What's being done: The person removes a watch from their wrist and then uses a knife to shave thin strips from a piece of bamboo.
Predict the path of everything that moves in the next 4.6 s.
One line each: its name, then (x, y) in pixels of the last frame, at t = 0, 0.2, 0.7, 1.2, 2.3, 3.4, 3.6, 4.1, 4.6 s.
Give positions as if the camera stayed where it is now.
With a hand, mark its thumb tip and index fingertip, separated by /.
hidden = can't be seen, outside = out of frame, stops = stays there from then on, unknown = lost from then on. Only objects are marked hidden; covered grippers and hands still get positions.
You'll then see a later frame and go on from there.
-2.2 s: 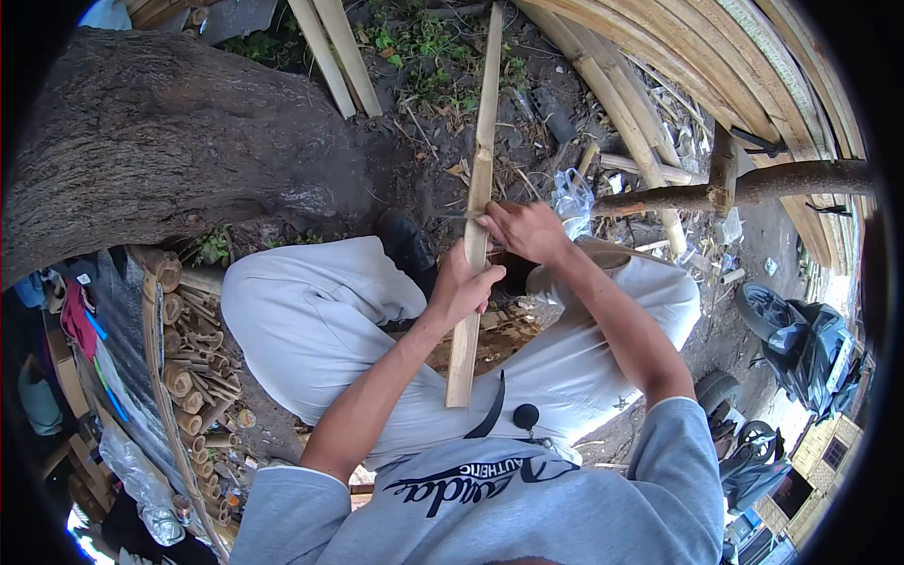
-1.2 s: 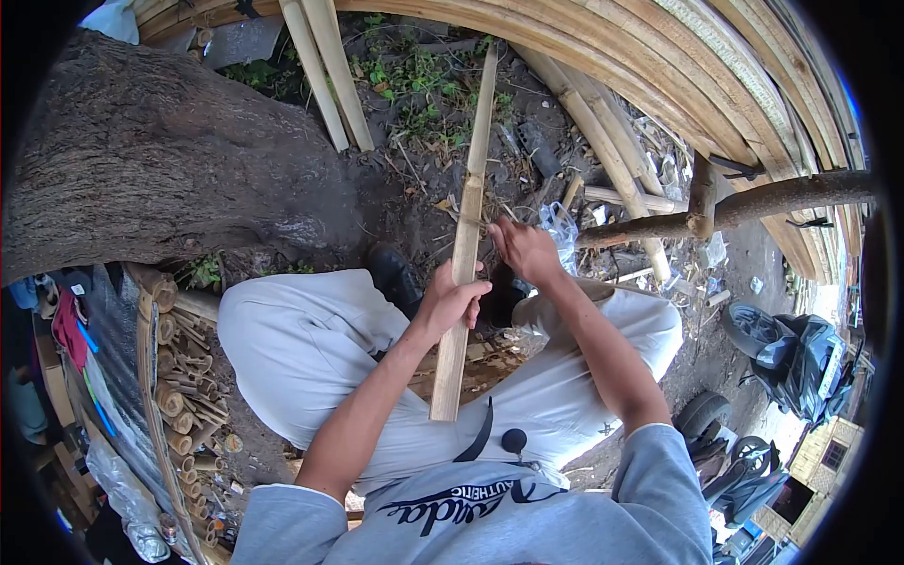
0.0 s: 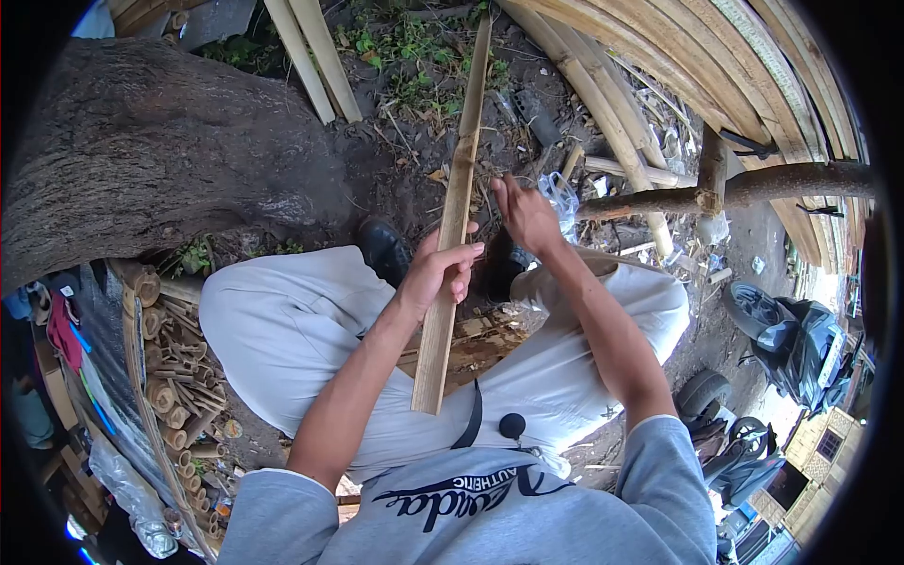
long split bamboo strip: (456, 209) (456, 210) (453, 212) (453, 219) (454, 219) (466, 241) (460, 220) (454, 203) (457, 202)
knife with blue handle: (493, 181) (463, 227) (463, 227) (485, 194) (470, 205) (515, 179) (515, 174) (468, 211) (491, 179)
left hand: (478, 247)/(471, 235) (478, 254)/(470, 243) (473, 256)/(468, 242) (473, 258)/(469, 244) (472, 261)/(467, 251) (484, 303)/(477, 287) (478, 272)/(473, 256) (478, 265)/(467, 253) (479, 266)/(467, 251)
right hand: (496, 190)/(508, 194) (473, 225)/(488, 223) (472, 225)/(487, 223) (490, 201)/(499, 204) (480, 213)/(491, 215) (509, 176)/(521, 180) (514, 170)/(526, 179) (474, 214)/(490, 211) (485, 191)/(499, 193)

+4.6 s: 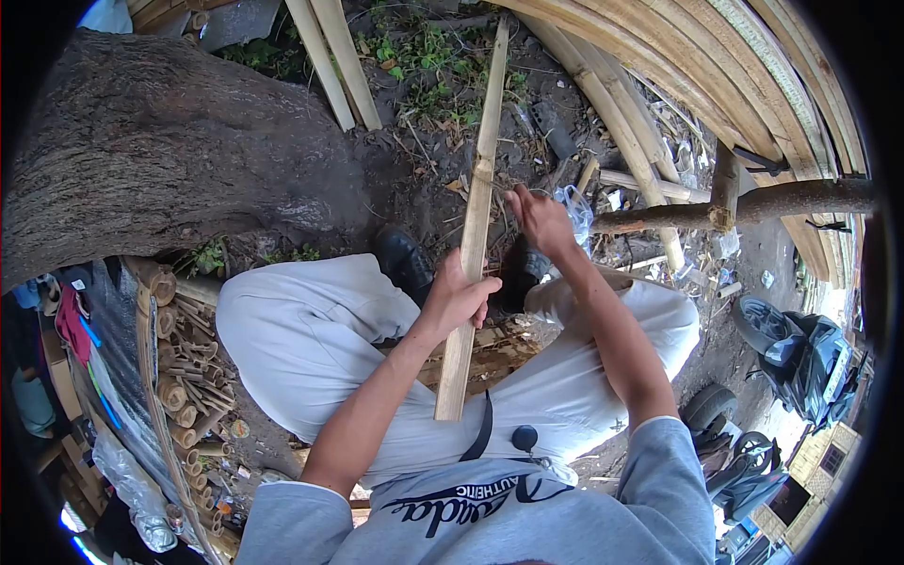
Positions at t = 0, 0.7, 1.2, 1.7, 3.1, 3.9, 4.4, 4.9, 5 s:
knife with blue handle: (510, 192) (510, 207) (512, 191) (521, 191) (553, 222) (546, 208) (548, 199) (538, 245) (538, 211)
left hand: (498, 279)/(486, 263) (495, 271)/(483, 259) (497, 268)/(485, 252) (496, 267)/(486, 253) (499, 286)/(494, 274) (494, 296)/(495, 291) (486, 295)/(489, 287) stops
right hand: (504, 204)/(517, 206) (521, 211)/(535, 209) (522, 198)/(535, 199) (522, 203)/(533, 200) (564, 231)/(564, 224) (555, 229)/(556, 225) (552, 217)/(557, 214) (545, 244)/(543, 238) (540, 229)/(539, 220)

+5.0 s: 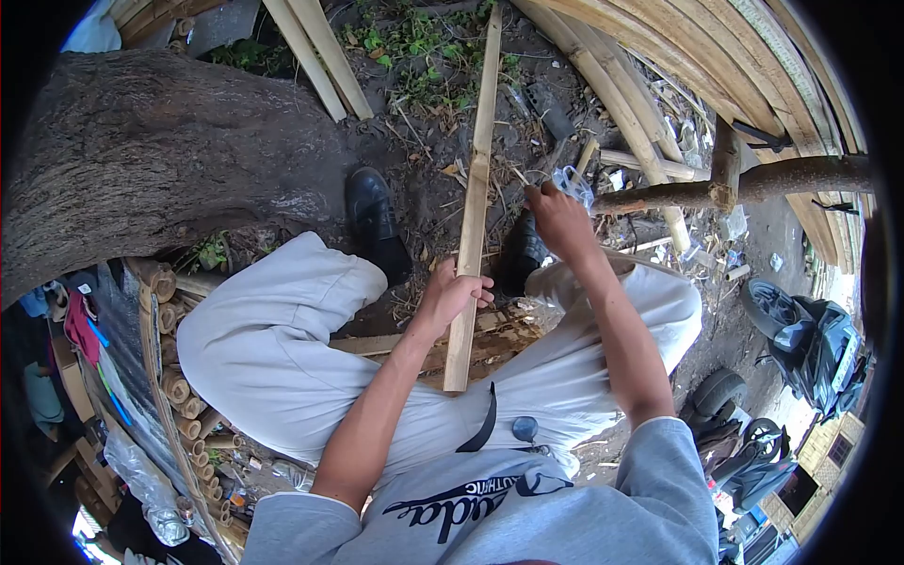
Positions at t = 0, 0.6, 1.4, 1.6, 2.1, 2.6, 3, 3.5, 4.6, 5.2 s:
long split bamboo strip: (476, 195) (468, 203) (463, 209) (465, 210) (466, 213) (471, 214) (468, 213) (468, 209) (471, 200) (470, 211)
knife with blue handle: (530, 192) (514, 252) (511, 292) (506, 262) (504, 271) (528, 184) (541, 171) (520, 186) (483, 205) (495, 188)
left hand: (475, 283)/(480, 268) (418, 233)/(468, 255) (408, 230)/(470, 255) (409, 230)/(470, 255) (410, 228)/(470, 253) (438, 233)/(477, 257) (434, 231)/(472, 253) (434, 230)/(468, 248) (440, 232)/(478, 253) (463, 253)/(485, 260)
right hand: (533, 210)/(531, 201) (526, 250)/(526, 242) (522, 287)/(512, 277) (521, 270)/(514, 258) (518, 288)/(510, 277) (535, 195)/(527, 184) (540, 186)/(534, 177) (533, 187)/(527, 177) (498, 216)/(503, 204) (498, 195)/(516, 198)

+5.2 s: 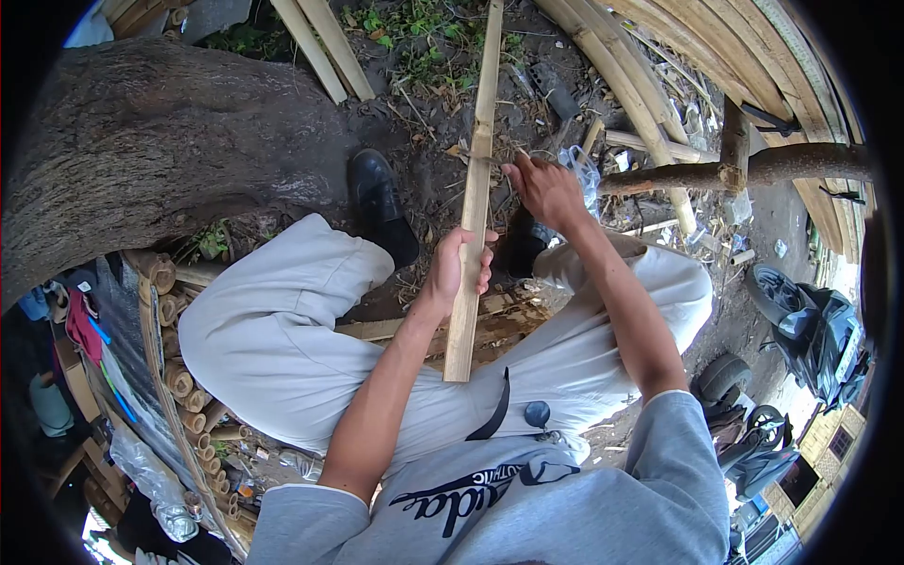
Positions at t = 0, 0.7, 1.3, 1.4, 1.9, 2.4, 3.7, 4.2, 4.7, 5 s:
long split bamboo strip: (477, 189) (478, 195) (471, 192) (473, 192) (473, 195) (481, 195) (479, 211) stops
knife with blue handle: (503, 165) (490, 211) (477, 207) (478, 209) (482, 183) (493, 151) (480, 253) (527, 131) (489, 248) (507, 195)
left hand: (471, 232)/(494, 239) (490, 255)/(494, 246) (485, 252)/(491, 240) (486, 252)/(492, 240) (487, 253)/(487, 236) (495, 260)/(494, 241) (484, 277)/(486, 290) (486, 275)/(487, 285) (489, 275)/(480, 281) (478, 273)/(470, 285)
right hand: (506, 173)/(525, 175) (482, 213)/(504, 212) (477, 214)/(500, 208) (477, 214)/(500, 208) (481, 189)/(503, 185) (493, 156)/(514, 156) (480, 260)/(512, 251) (521, 140)/(546, 144) (488, 255)/(516, 248) (504, 208)/(531, 207)

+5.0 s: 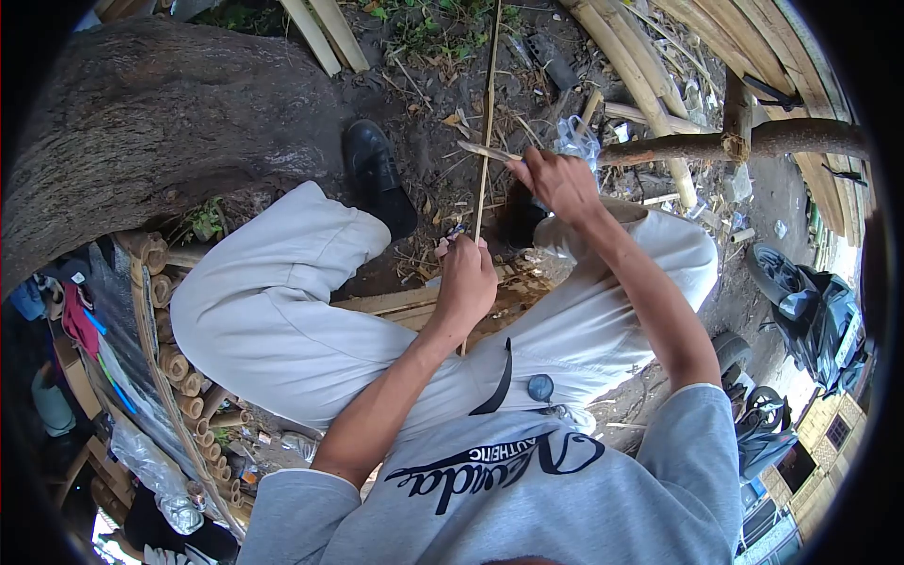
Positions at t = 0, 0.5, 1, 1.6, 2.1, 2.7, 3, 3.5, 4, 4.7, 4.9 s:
long split bamboo strip: (483, 175) (477, 170) (476, 177) (475, 171) (478, 170) (480, 172) (476, 174) (476, 157) (485, 170) (490, 180) (492, 183)
knife with blue handle: (508, 158) (495, 148) (499, 175) (489, 186) (503, 115) (491, 213) (494, 169) (527, 110) (493, 239) (505, 242) (508, 246)
left hand: (480, 237)/(471, 251) (481, 235)/(465, 250) (479, 236)/(458, 243) (480, 232)/(463, 245) (480, 235)/(463, 245) (482, 234)/(467, 246) (477, 236)/(462, 247) (479, 230)/(463, 246) (502, 261)/(496, 263) (505, 253)/(497, 247) (508, 251)/(500, 243)
right hand: (505, 171)/(533, 170) (500, 155)/(531, 158) (504, 184)/(531, 184) (494, 187)/(523, 188) (504, 121)/(529, 124) (489, 221)/(519, 216) (494, 173)/(521, 175) (526, 112)/(547, 124) (504, 240)/(532, 244) (511, 247)/(536, 249) (512, 251)/(539, 251)

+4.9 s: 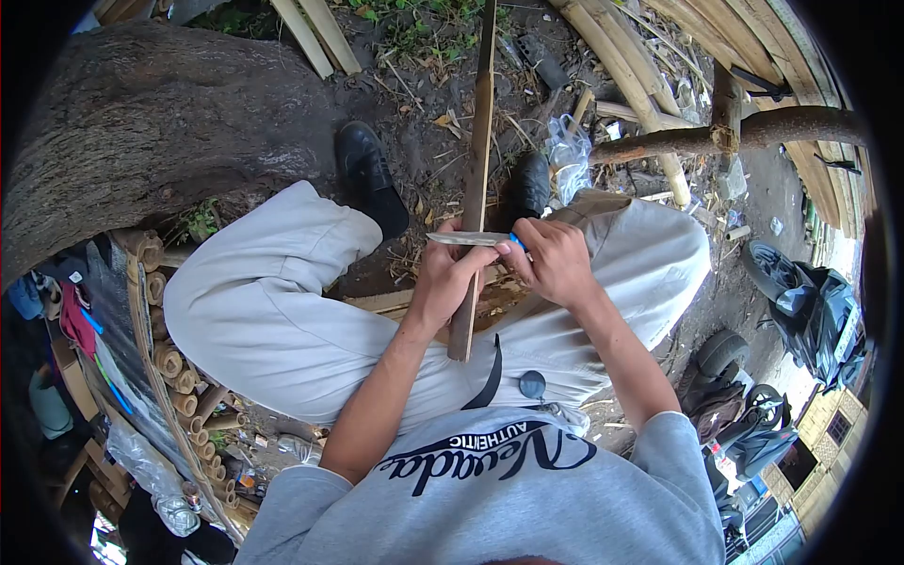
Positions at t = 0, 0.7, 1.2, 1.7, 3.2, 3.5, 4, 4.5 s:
knife with blue handle: (494, 239) (514, 127) (497, 237) (509, 109) (496, 230) (492, 189) (507, 143) (521, 132)
right hand: (498, 243)/(525, 243) (514, 132)/(539, 144) (502, 239)/(531, 238) (510, 111)/(535, 126) (498, 229)/(528, 227) (495, 195)/(525, 196) (514, 146)/(543, 151) (523, 139)/(547, 149)

